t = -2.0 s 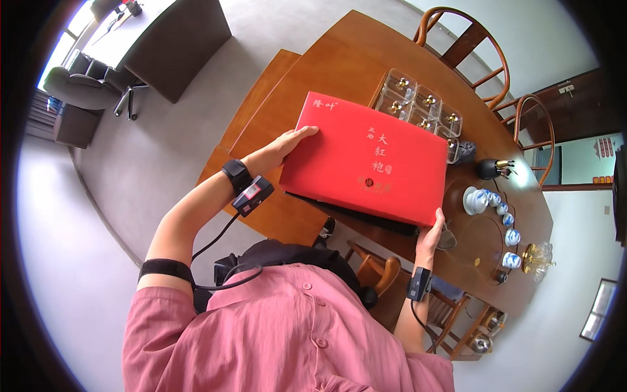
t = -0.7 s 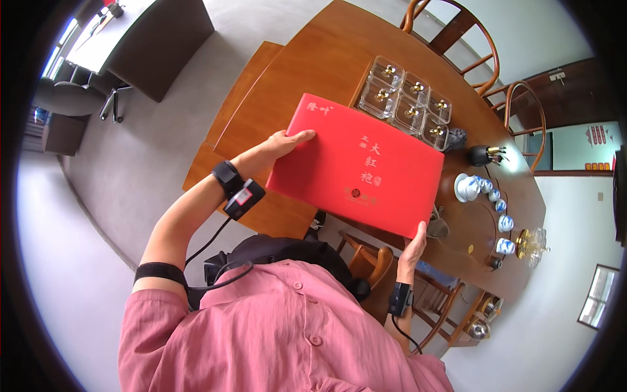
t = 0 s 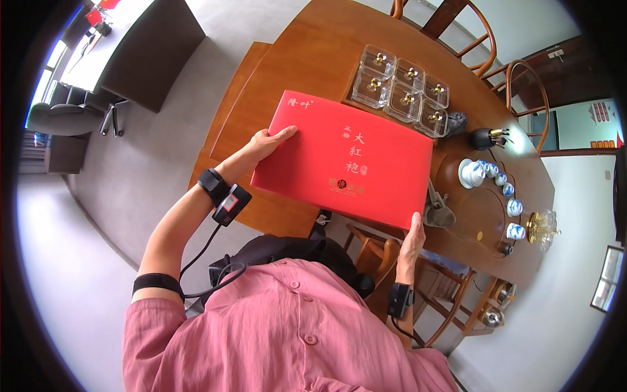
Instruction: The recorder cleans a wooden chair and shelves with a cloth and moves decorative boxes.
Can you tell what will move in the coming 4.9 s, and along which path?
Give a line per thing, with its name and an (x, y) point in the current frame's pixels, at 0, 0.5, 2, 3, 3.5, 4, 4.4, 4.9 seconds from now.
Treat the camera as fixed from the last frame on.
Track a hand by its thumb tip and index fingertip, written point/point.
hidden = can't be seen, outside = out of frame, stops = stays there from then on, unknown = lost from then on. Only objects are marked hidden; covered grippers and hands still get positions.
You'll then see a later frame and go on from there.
red tea gift box: (345, 161) (343, 165) (347, 176) (352, 206) (353, 222) (369, 218) (366, 227) (352, 164)
gray cleaning cloth: (438, 210) (438, 210) (438, 210) (411, 220) (373, 166) (319, 171) (427, 197) (401, 163)
left hand: (294, 127)/(287, 140) (300, 156)/(293, 149) (275, 176)/(280, 149) (288, 204)/(291, 194) (293, 216)/(300, 214) (286, 220)/(294, 210) (294, 221)/(296, 200) (304, 185)/(295, 151)
right hand: (417, 214)/(415, 207) (408, 213)/(397, 220) (387, 202)/(391, 191) (406, 244)/(418, 213) (360, 173)/(372, 149) (294, 198)/(295, 164) (427, 206)/(419, 204) (372, 174)/(387, 153)

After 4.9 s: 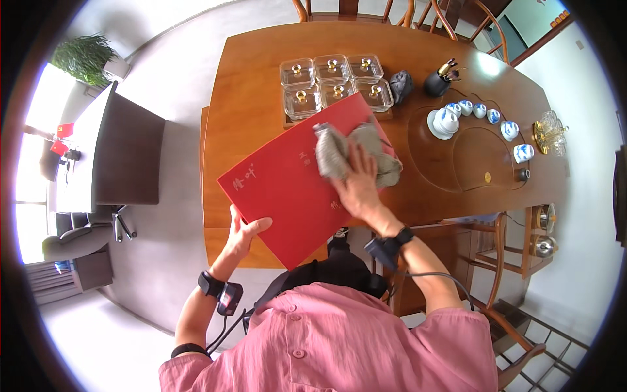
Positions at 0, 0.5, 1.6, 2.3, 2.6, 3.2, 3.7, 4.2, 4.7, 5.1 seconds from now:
red tea gift box: (306, 181) (302, 186) (298, 298) outside outside outside outside outside outside outside
gray cleaning cloth: (353, 155) (374, 130) (406, 362) outside outside outside outside outside outside outside
left hand: (268, 220)/(255, 194) (264, 232)/(250, 206) (185, 258)/(215, 237) outside outside outside outside outside outside outside
right hand: (331, 179)/(336, 152) (370, 138)/(379, 139) (370, 377)/(390, 346) outside outside outside outside outside outside outside

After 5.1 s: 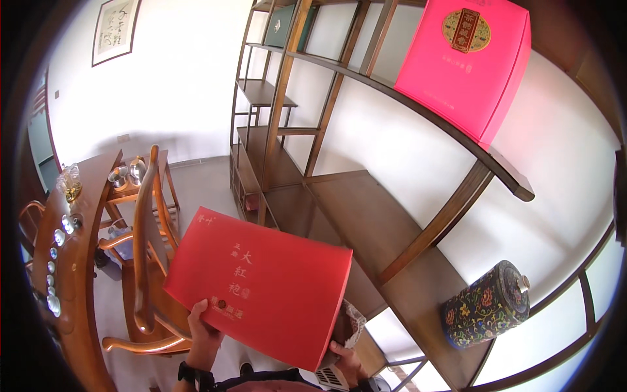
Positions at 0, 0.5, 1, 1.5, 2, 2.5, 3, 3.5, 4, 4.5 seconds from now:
red tea gift box: (261, 284) (276, 233) (339, 197) (373, 197) stops
gray cleaning cloth: (346, 328) (331, 342) (345, 359) (337, 363) (329, 353) (340, 291) (316, 266) (268, 272) (276, 222) (239, 181)
left hand: (205, 302)/(212, 287) (204, 248)/(218, 235) (309, 172)/(312, 174) (359, 177)/(332, 199) (325, 186)/(311, 183) (168, 238)/(159, 206) (151, 223)/(150, 192) (147, 214)/(151, 189) (146, 329)/(143, 328) (163, 269)/(165, 271)
right hand: (332, 341)/(323, 328) (335, 342)/(330, 332) (354, 358)/(349, 347) (347, 362)/(337, 360) (344, 345)/(331, 339) (335, 307)/(347, 288) (303, 272)/(315, 256) (267, 275)/(267, 264) (277, 231)/(278, 213) (245, 186)/(244, 173)

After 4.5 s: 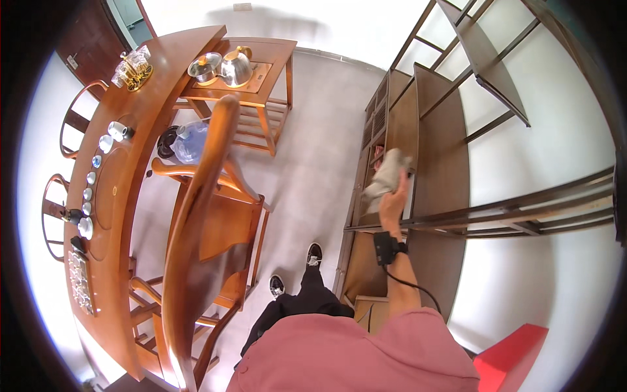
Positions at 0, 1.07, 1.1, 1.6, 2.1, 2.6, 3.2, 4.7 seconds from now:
gray cleaning cloth: (386, 176) (426, 131) (430, 131) (441, 119) (437, 117) (431, 136) (427, 175) (518, 146)
left hand: outside (232, 345)/(238, 317) (233, 331)/(240, 304) (315, 159)/(319, 149) (333, 101)/(339, 96) (350, 38)/(360, 40) (388, 30)/(405, 33) (459, 29)/(466, 31)
right hand: (391, 191)/(401, 169) (420, 136)/(434, 128) (423, 134)/(436, 128) (437, 123)/(448, 113) (431, 121)/(439, 112) (433, 144)/(443, 143) (418, 173)/(432, 179) (525, 151)/(532, 158)

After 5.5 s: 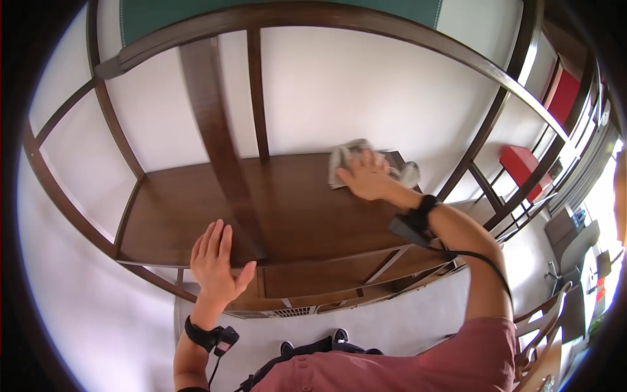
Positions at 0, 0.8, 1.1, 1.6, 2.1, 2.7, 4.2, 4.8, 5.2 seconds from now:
gray cleaning cloth: (364, 165) (392, 220) (306, 258) (352, 272) (281, 281) (242, 324) (199, 219) (160, 233) (160, 233)
left hand: (253, 260)/(228, 228) (254, 260)/(230, 231) (251, 258)/(230, 230) (237, 261)/(220, 231) (239, 262)/(223, 234) (238, 328)/(240, 295) (165, 155)/(182, 159) (189, 175)/(188, 172) (221, 176)/(225, 174)
right hand: (338, 173)/(352, 154) (398, 233)/(401, 221) (295, 280)/(289, 270) (326, 258)/(333, 254) (248, 281)/(249, 277) (252, 307)/(247, 309) (271, 270)/(264, 266) (152, 318)/(132, 308) (148, 308)/(127, 295)

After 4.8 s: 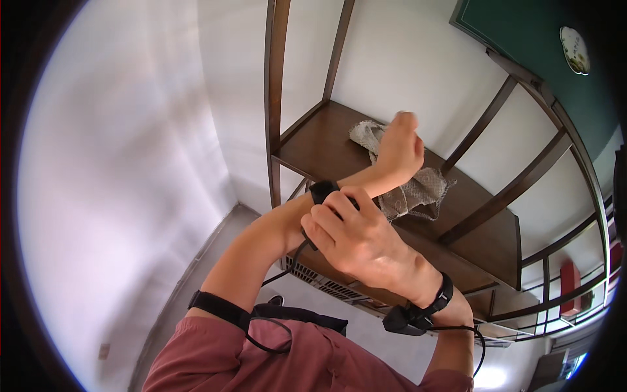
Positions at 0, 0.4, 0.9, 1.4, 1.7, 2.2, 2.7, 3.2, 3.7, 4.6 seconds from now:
gray cleaning cloth: (407, 176) (407, 176) (409, 180) (360, 132) (328, 161) (408, 199) (263, 129) outside (252, 12) outside
left hand: (414, 138)/(413, 134) (433, 157)/(436, 157) (408, 197)/(417, 178) (347, 128)/(327, 106) (322, 163)/(293, 140) (396, 227)/(402, 214) (265, 131)/(237, 102) unknown
right hand: (328, 238)/(315, 217) (337, 227)/(326, 202) (476, 237)/(486, 230) (466, 235)/(470, 233) (467, 236)/(471, 234) (470, 239)/(473, 235) (474, 239)/(476, 230) (477, 241)/(479, 238) (477, 240)/(478, 236) (473, 246)/(477, 245)

